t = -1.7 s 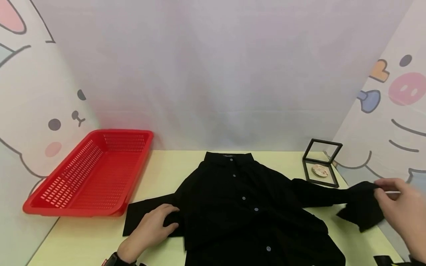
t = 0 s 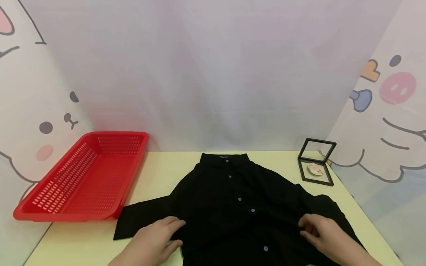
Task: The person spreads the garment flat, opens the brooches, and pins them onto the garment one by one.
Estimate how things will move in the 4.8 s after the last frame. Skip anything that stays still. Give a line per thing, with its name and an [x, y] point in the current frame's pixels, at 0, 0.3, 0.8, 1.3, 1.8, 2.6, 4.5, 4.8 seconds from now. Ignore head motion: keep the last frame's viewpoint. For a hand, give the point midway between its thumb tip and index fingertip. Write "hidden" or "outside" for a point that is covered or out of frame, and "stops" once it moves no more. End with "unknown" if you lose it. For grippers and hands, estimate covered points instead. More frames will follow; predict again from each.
black button-up shirt: [241, 213] [240, 212] [238, 208] [235, 205] [234, 207] [236, 209] stops
left hand: [187, 235] [203, 255] [198, 246] [192, 236] [190, 235] [190, 224] unknown
right hand: [301, 230] [274, 245] [260, 230] [255, 219] [264, 216] [249, 227] [256, 170] [258, 170]

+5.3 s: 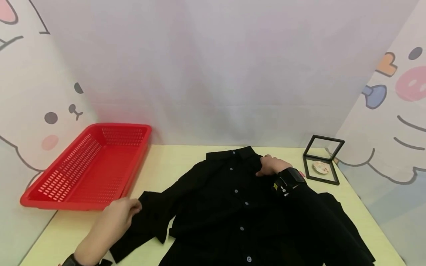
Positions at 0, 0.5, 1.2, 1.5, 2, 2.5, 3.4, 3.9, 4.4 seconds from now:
left hand: [144, 209] [136, 224] [196, 170] [193, 167] [192, 164] [185, 146] [194, 165] [198, 218] [203, 259]
right hand: [261, 167] [261, 169] [257, 160] [254, 164] [257, 158] [258, 147] [252, 157] [255, 209] [256, 253]

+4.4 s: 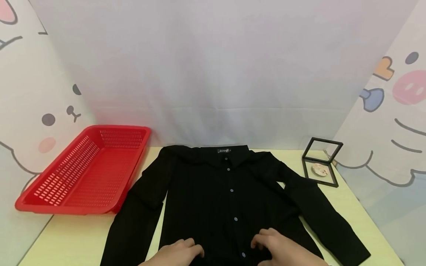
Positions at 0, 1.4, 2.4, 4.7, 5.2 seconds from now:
left hand: [204, 264] [216, 245] [218, 228] [165, 263] [188, 215]
right hand: [259, 256] [254, 231] [267, 229] unknown

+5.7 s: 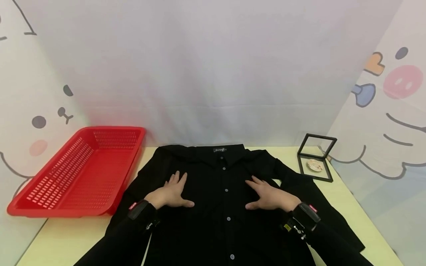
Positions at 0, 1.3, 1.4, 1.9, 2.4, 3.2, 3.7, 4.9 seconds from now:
left hand: [194, 187] [213, 175] unknown
right hand: [248, 192] [234, 173] [234, 172] [242, 155] unknown

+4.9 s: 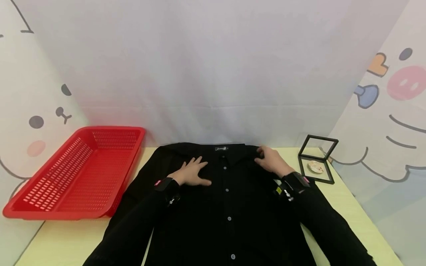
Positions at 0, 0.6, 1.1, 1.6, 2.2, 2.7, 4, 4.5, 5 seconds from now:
black button-up shirt: [228, 207] [221, 210] [219, 211] [218, 210] [219, 209] [219, 209] [218, 210] [218, 210] hidden
left hand: [211, 170] [199, 192] [207, 193] unknown
right hand: [257, 155] [278, 167] [265, 161] [266, 156] [319, 209] [329, 199] [264, 183] [316, 196] unknown

